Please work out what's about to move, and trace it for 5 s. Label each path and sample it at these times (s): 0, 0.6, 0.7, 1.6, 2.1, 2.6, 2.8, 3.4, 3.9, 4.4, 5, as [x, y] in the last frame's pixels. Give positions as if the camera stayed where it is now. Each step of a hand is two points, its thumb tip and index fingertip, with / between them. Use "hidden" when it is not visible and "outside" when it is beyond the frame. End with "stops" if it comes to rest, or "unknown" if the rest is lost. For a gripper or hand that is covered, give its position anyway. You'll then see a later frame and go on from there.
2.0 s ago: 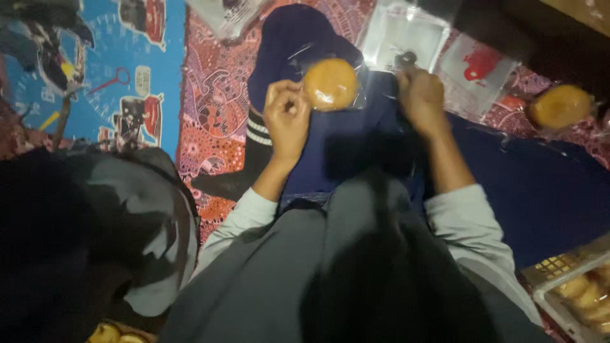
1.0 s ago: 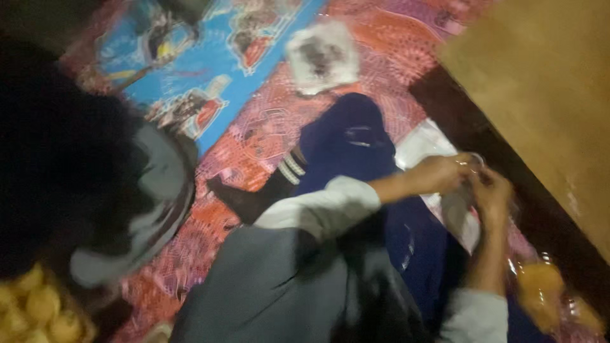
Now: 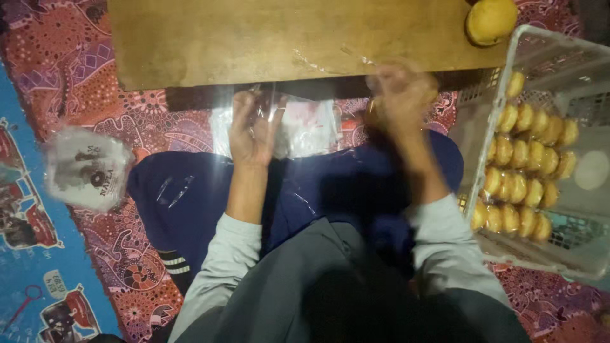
wrapped golden doughnut: [386, 138] [386, 138] [386, 138] [386, 138] [386, 138] [386, 138] [386, 138] [386, 138] [386, 138] [396, 113] [488, 111]
golden filled doughnut: hidden [314, 125] [285, 115] [176, 258] [176, 241] [188, 237] [204, 229] [207, 227] [329, 153] [454, 147] [476, 130]
clear bag with dark logo: [262, 114] [261, 107] [292, 107] [172, 245] [173, 231] [187, 227] [201, 224] [204, 223] [329, 153] [454, 146] [476, 130]
left hand: [248, 103]/[248, 99] [231, 100]/[251, 82] [239, 108]/[257, 85] [157, 236]/[162, 227] [178, 243]/[177, 234] [144, 244]/[158, 214] [167, 225]/[185, 215] [184, 239]/[189, 253] [304, 161]/[301, 162] [389, 113]/[378, 104] [465, 105]/[464, 81]
right hand: [383, 86]/[399, 68] [318, 144]/[338, 102] [281, 147]/[305, 98] [165, 246]/[159, 239] [217, 218]/[208, 197] [211, 230]/[206, 210] [220, 212]/[211, 205] [219, 215]/[227, 218] [332, 172]/[341, 143] [455, 146]/[456, 131] [478, 131]/[485, 103]

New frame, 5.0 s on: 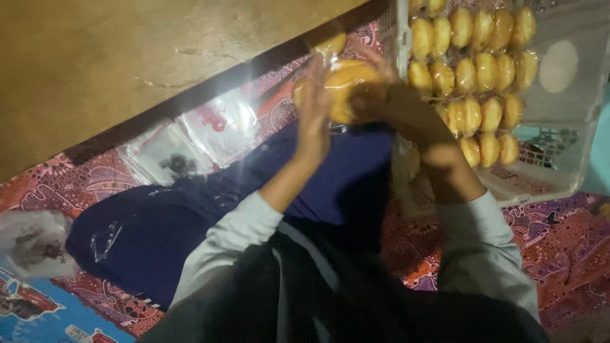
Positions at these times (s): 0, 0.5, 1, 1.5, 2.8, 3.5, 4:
wrapped golden doughnut: [303, 92] [313, 107] [309, 110] [263, 103] hidden hidden hidden
wrapped golden doughnut: [330, 43] [330, 43] [330, 43] [319, 68] outside hidden hidden
left hand: [315, 90]/[312, 51] [308, 92]/[303, 80] [307, 118]/[288, 102] [253, 116]/[245, 95] [403, 129]/[395, 111] [356, 121]/[357, 108] [197, 210]/[183, 200]
right hand: [355, 103]/[354, 59] outside unknown

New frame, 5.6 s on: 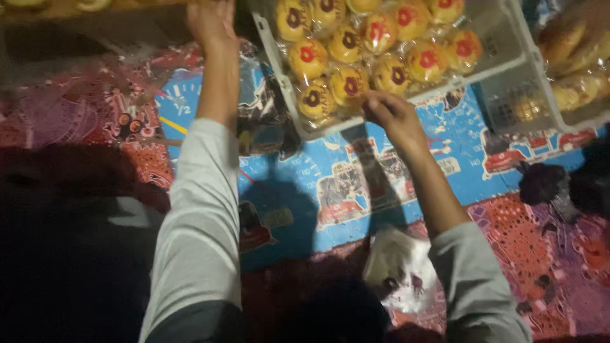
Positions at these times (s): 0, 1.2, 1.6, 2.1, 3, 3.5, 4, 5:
wooden tray of doughnuts: hidden [469, 243] outside outside outside stops
golden doughnut with dark filling spot: hidden [280, 252] [492, 255] outside outside stops
golden filled doughnut: hidden [398, 342] outside outside hidden hidden hidden hidden
left hand: outside [272, 235]/[273, 184] [472, 261]/[491, 230] outside outside outside outside outside
right hand: [375, 102]/[367, 98] [562, 242]/[540, 224] outside outside outside outside outside outside

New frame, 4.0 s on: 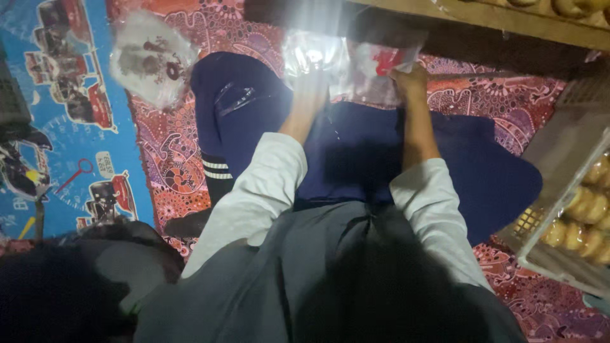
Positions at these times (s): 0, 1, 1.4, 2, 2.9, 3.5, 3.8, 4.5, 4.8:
stack of clear bags with red logo: [383, 69] [398, 85] [397, 77] [390, 77] stops
clear bag with dark logo: hidden hidden hidden hidden [326, 57] [305, 64] [301, 55] [267, 3] [251, 5]
left hand: [325, 84]/[325, 76] [358, 63]/[351, 43] [303, 34]/[303, 31] [309, 39]/[310, 36] [312, 31]/[313, 22] [295, 44]/[279, 10] [297, 40]/[290, 20] outside outside
right hand: [390, 73]/[401, 69] [398, 93]/[429, 86] [402, 81]/[423, 80] [350, 52]/[357, 41] [398, 64]/[396, 58] [315, 48]/[317, 37] [313, 45]/[311, 34] outside outside

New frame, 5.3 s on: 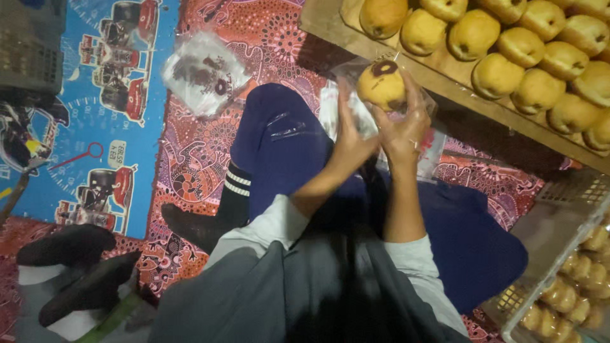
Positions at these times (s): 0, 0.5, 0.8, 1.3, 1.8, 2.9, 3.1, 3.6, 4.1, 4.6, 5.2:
golden doughnut with dark filling spot: [381, 84] [306, 154] [273, 176] [259, 173] [283, 171] [342, 135] [419, 143] [480, 161] stops
clear bag with dark logo: [383, 84] [301, 153] [268, 166] [252, 164] [288, 163] [342, 136] [417, 143] [479, 160] stops
clear bag with dark logo: hidden hidden hidden hidden hidden hidden hidden [384, 134] [395, 113] [398, 95] [354, 58]
left hand: [383, 124]/[358, 83] [296, 146]/[303, 142] [275, 145]/[280, 137] [271, 158]/[276, 143] [277, 150]/[273, 141] [321, 145]/[317, 147] [383, 127]/[382, 118] [372, 122]/[378, 121] [383, 94]/[386, 90] [393, 67]/[384, 55] [329, 30]/[348, 27]
right hand: [365, 107]/[398, 71] [338, 145]/[330, 146] [299, 155]/[300, 149] [324, 159]/[320, 136] [312, 168]/[308, 159] [364, 155]/[362, 150] [422, 144]/[426, 137] [405, 128]/[415, 122] [412, 116]/[423, 101] [400, 113]/[401, 91] [459, 33]/[505, 31]

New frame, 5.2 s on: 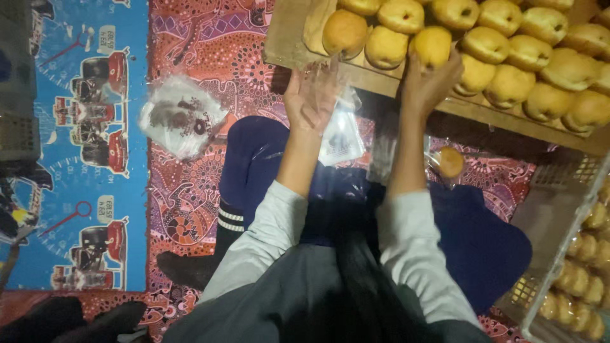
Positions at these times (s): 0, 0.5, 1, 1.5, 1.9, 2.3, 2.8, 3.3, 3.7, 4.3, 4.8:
golden filled doughnut: [432, 46] [380, 125] [402, 119] [435, 148] [368, 169] [356, 179] [350, 156] [329, 176] [338, 144] [473, 159] [508, 172]
clear bag with dark logo: [322, 88] [335, 85] [401, 116] [408, 145] [345, 162] [329, 164] [330, 148] [316, 173] [316, 145] [454, 157] [470, 170]
left hand: [294, 66]/[311, 61] [313, 79]/[334, 75] [406, 160]/[379, 124] [408, 173]/[419, 162] [328, 143]/[331, 144] [315, 163]/[317, 156] [325, 181]/[327, 173] [288, 158]/[305, 160] [291, 156]/[294, 162] [457, 144]/[439, 132] [469, 166]/[468, 153]
right hand: [416, 51]/[458, 44] [373, 135]/[406, 107] [403, 138]/[423, 111] [408, 160]/[413, 131] [383, 171]/[383, 166] [328, 173]/[333, 148] [341, 195]/[346, 165] [339, 172]/[330, 162] [348, 160]/[349, 148] [467, 160]/[470, 157] [490, 169]/[489, 168]

